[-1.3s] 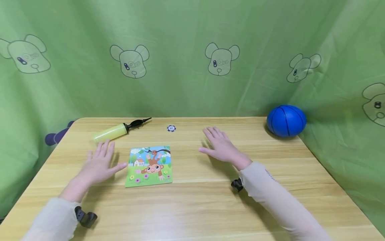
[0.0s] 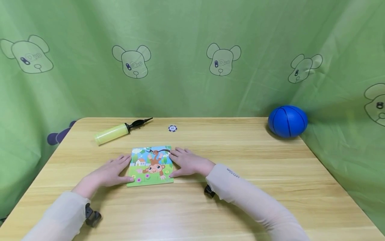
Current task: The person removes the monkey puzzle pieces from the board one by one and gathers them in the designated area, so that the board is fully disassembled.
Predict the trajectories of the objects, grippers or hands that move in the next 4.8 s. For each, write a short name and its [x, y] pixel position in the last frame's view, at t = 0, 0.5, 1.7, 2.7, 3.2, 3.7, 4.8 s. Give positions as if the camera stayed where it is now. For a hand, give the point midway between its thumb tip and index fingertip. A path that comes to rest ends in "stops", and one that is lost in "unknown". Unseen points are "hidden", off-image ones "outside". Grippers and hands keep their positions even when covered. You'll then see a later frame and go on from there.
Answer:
monkey puzzle board: [151, 166] [156, 167] [183, 174] stops
puzzle piece with cloud and leaves: [140, 155] [146, 155] [171, 162] [170, 162] [169, 161] stops
puzzle piece with monkey tail: [152, 153] [158, 155] [182, 161] stops
puzzle piece with dark branch: [164, 155] [169, 155] [194, 162] hidden hidden hidden hidden
puzzle piece with house and fence: [139, 165] [145, 166] [171, 173] stops
puzzle piece with monkey face: [152, 165] [157, 167] [183, 173] stops
left hand: [144, 166] [150, 168] [175, 175] [175, 176] unknown

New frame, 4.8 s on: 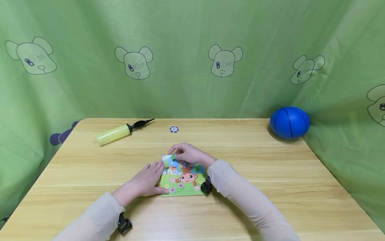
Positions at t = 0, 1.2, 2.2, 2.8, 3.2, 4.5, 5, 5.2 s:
puzzle piece with cloud and leaves: [170, 161] [216, 153] stops
right hand: [181, 155] [228, 147] [229, 149] [223, 146] [206, 151] [187, 163] [187, 163] [189, 160]

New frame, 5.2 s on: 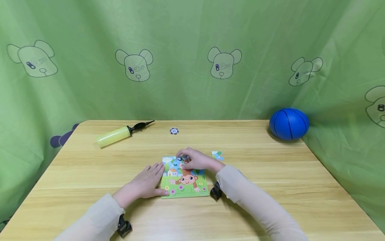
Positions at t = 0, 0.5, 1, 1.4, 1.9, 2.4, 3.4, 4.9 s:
puzzle piece with monkey tail: [183, 161] [184, 161] [199, 156] [227, 155] [239, 156] stops
right hand: [189, 161] [193, 157] [211, 151] [238, 149] [250, 150] [249, 150] [238, 144] [202, 168]

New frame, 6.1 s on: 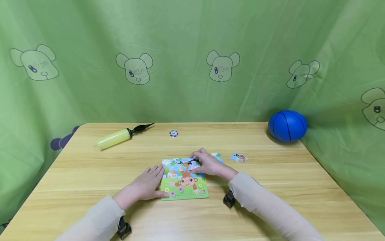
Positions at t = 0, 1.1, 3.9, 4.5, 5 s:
puzzle piece with dark branch: [196, 164] [219, 153] [262, 159] stops
right hand: [200, 164] [233, 151] [251, 143] [218, 153] [197, 167]

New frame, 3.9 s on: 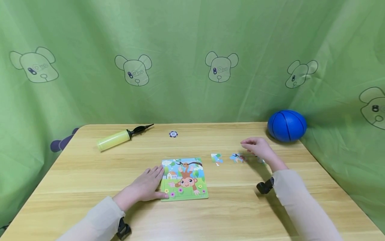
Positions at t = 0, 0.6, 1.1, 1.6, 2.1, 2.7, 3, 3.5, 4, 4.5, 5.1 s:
puzzle piece with house and fence: [171, 179] [171, 179] [171, 179] [171, 179] [171, 178] [172, 176] [172, 175] [173, 176] [192, 171] [216, 175] [223, 178]
right hand: [250, 144] [218, 153] [196, 168] [185, 175] [183, 177] [184, 174] [184, 171] [186, 170] [206, 166] [227, 169] [233, 171]

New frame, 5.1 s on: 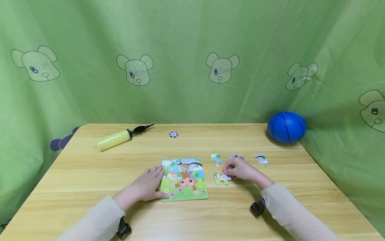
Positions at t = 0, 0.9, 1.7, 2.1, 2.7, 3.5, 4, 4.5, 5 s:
puzzle piece with monkey face: [184, 179] [184, 179] [184, 179] [184, 179] [184, 179] [185, 177] [185, 177] [187, 176] [204, 174]
right hand: [233, 172] [228, 171] [199, 174] [192, 175] [192, 175] [193, 174] [192, 172] [195, 168] [216, 167]

